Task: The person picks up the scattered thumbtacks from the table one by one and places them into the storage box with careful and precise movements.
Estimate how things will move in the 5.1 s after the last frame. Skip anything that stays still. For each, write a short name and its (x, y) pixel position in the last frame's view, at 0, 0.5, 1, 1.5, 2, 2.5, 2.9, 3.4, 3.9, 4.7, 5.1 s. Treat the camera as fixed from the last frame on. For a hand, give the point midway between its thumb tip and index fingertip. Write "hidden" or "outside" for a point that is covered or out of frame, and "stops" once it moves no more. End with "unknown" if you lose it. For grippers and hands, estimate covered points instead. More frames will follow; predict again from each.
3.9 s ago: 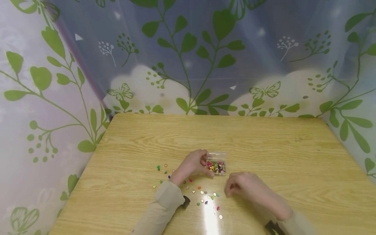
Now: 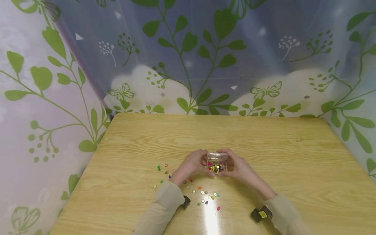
left hand: (212, 165) (212, 166) (186, 149) (163, 161) (163, 161) (183, 156) (210, 159) (207, 160) (174, 154) (170, 159) (184, 160)

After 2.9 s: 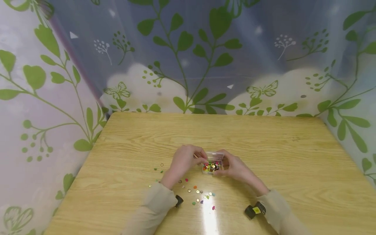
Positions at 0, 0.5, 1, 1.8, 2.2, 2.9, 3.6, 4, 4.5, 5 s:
left hand: (206, 159) (203, 160) (170, 154) (166, 158) (180, 159) (207, 161) (181, 152) (161, 158) (158, 164) (164, 161)

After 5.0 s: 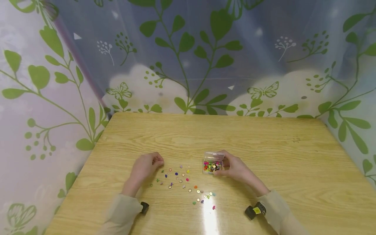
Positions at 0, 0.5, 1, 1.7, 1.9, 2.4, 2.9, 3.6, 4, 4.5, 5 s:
left hand: (165, 160) (188, 159) (203, 159) (190, 159) (178, 157) (159, 174) (156, 180) (160, 167) (178, 166) (201, 164) (208, 160)

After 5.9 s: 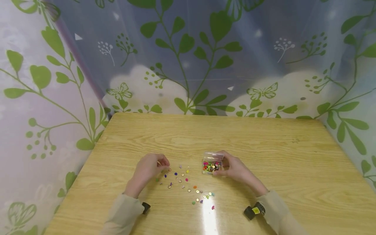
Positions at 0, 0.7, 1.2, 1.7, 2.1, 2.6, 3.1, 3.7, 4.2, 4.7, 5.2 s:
left hand: (170, 165) (169, 165) (191, 162) (204, 162) (200, 161) (180, 160) (174, 167) (179, 162) (201, 160) (204, 157) (187, 161)

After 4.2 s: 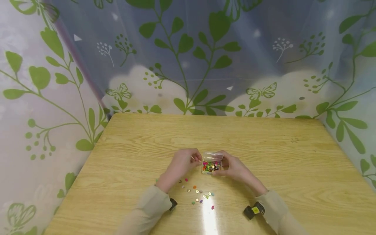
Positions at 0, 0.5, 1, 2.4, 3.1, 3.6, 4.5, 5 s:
left hand: (200, 160) (204, 157) (186, 161) (206, 162) (192, 161) (188, 160) (204, 160) (189, 167)

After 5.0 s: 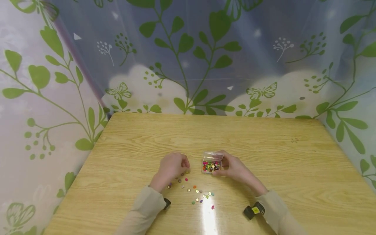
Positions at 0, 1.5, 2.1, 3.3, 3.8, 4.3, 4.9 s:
left hand: (189, 167) (191, 160) (184, 170) (204, 161) (180, 168) (184, 167) (207, 165)

